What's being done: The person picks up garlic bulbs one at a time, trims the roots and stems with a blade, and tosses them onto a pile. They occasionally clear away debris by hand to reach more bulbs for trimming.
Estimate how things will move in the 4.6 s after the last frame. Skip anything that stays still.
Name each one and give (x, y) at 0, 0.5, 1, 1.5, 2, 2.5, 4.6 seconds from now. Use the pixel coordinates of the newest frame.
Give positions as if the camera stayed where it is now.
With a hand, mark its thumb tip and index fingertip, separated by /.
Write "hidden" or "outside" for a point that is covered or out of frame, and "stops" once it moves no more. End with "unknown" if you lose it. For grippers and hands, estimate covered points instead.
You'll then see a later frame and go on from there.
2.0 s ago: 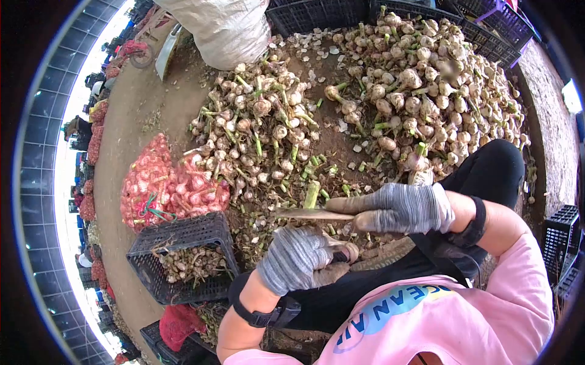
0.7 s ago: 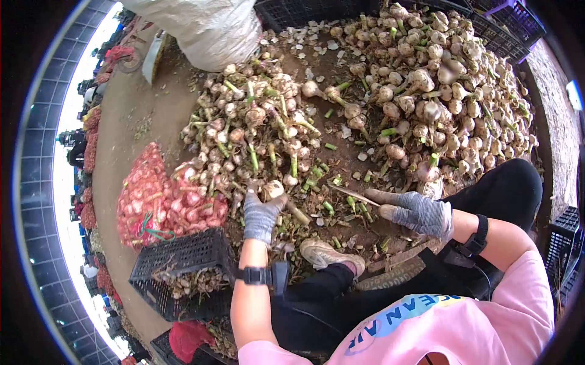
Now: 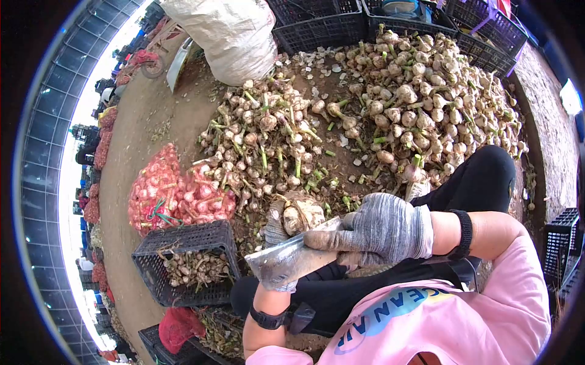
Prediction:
wide metal trimming knife: (297, 254) (352, 175) (337, 197) (356, 182) (353, 176) (328, 200) (344, 186)
garlic bulb with stem: (302, 217) (308, 229) (293, 227) (403, 93) hidden hidden hidden
garlic bulb with stem: hidden hidden hidden hidden (297, 187) (291, 195) (314, 226)
left hand: (344, 242)/(331, 212) (332, 244)/(307, 212) (324, 250)/(306, 246) (305, 144)/(299, 135) (302, 185)/(292, 182) (287, 196)/(294, 183) (339, 240)/(322, 210)
right hand: (347, 263)/(308, 233) (374, 192)/(362, 166) (369, 204)/(359, 195) (366, 187)/(361, 182) (367, 182)/(361, 176) (362, 214)/(343, 187) (371, 198)/(357, 183)

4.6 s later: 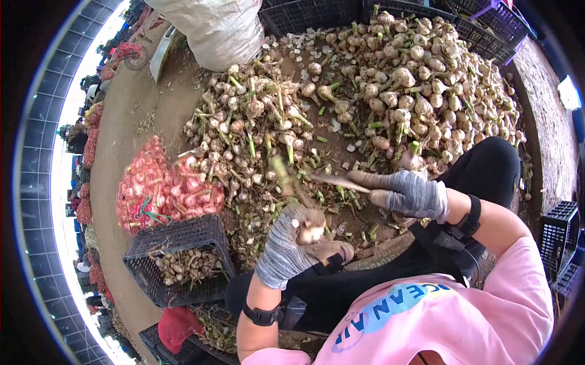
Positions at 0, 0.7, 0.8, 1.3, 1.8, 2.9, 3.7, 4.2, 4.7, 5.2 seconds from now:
wide metal trimming knife: (343, 182) (354, 177) (350, 169) (350, 151) (308, 220) (356, 153) (357, 173) (351, 163) (345, 164) (307, 218)
garlic bulb with stem: (310, 229) (388, 86) (421, 76) hidden hidden hidden hidden hidden hidden hidden
garlic bulb with stem: hidden hidden hidden (295, 143) (297, 192) (299, 253) (257, 215) (444, 56) hidden hidden
left hand: (338, 245)/(318, 210) (320, 147)/(306, 115) (308, 136)/(295, 125) (306, 141)/(289, 141) (336, 226)/(318, 181) (335, 253)/(286, 226) (263, 190)/(264, 194) (304, 143)/(306, 133) (272, 180)/(282, 181) (288, 203)/(295, 188)
right hand: (375, 198)/(357, 178) (362, 182)/(355, 175) (362, 175)/(355, 170) (364, 159)/(360, 156) (355, 232)/(324, 198) (375, 186)/(366, 158) (375, 184)/(369, 175) (366, 167)/(363, 166) (363, 170)/(356, 165) (348, 231)/(320, 195)

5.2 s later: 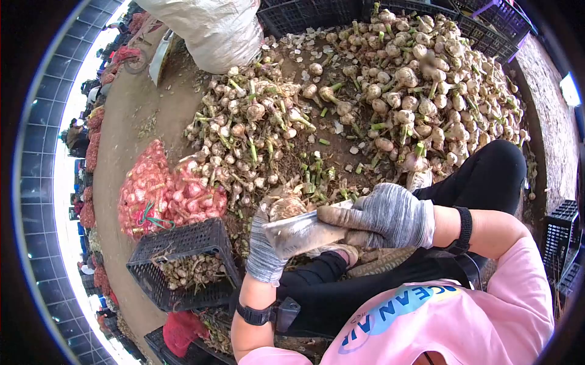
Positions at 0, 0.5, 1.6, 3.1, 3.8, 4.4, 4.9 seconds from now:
wide metal trimming knife: (309, 231) (313, 244) (353, 179) (349, 176) (307, 264) (343, 200) (363, 198)
garlic bulb with stem: (286, 209) (296, 217) (308, 239) hidden hidden hidden hidden
garlic bulb with stem: hidden hidden hidden (293, 190) (305, 228) (313, 245) (251, 211)
left hand: (290, 213)/(297, 196) (322, 233)/(308, 205) (338, 248)/(308, 216) (301, 195)/(293, 188) (350, 255)/(345, 226) (337, 252)/(326, 237) (256, 202)/(254, 207)
right hand: (352, 244)/(322, 207) (361, 257)/(332, 216) (384, 194)/(371, 170) (366, 184)/(362, 177) (355, 280)/(319, 238) (375, 219)/(355, 182) (378, 206)/(372, 200)

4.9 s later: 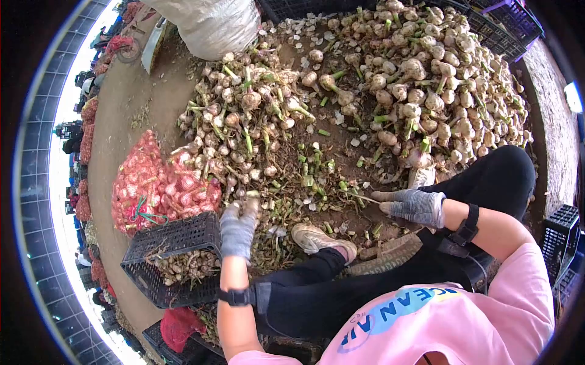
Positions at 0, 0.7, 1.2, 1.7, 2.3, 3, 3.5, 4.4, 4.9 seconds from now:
wide metal trimming knife: (367, 199) (355, 180) (320, 217) (326, 268) (336, 219) (382, 154) (384, 138) (385, 123) (332, 251)
garlic bulb with stem: hidden (274, 178) (289, 198) (316, 232) (308, 255) hidden hidden hidden hidden
garlic bulb with stem: (309, 78) (309, 78) (309, 78) (309, 78) (309, 78) (309, 78) (309, 78) (321, 86) (311, 199)
left hand: (252, 200)/(249, 205) (276, 179)/(265, 180) (299, 201)/(298, 184) (348, 255)/(341, 230) (341, 267)/(331, 251) (332, 136)/(330, 125) (301, 214)/(302, 199) (307, 77)/(318, 81) (352, 233)/(342, 188)
right hand: (383, 209)/(376, 201) (368, 185)/(363, 177) (363, 231)/(339, 198) (371, 270)/(339, 244) (382, 240)/(357, 214) (394, 168)/(387, 168) (396, 145)/(390, 152) (400, 140)/(391, 138) (384, 255)/(349, 223)

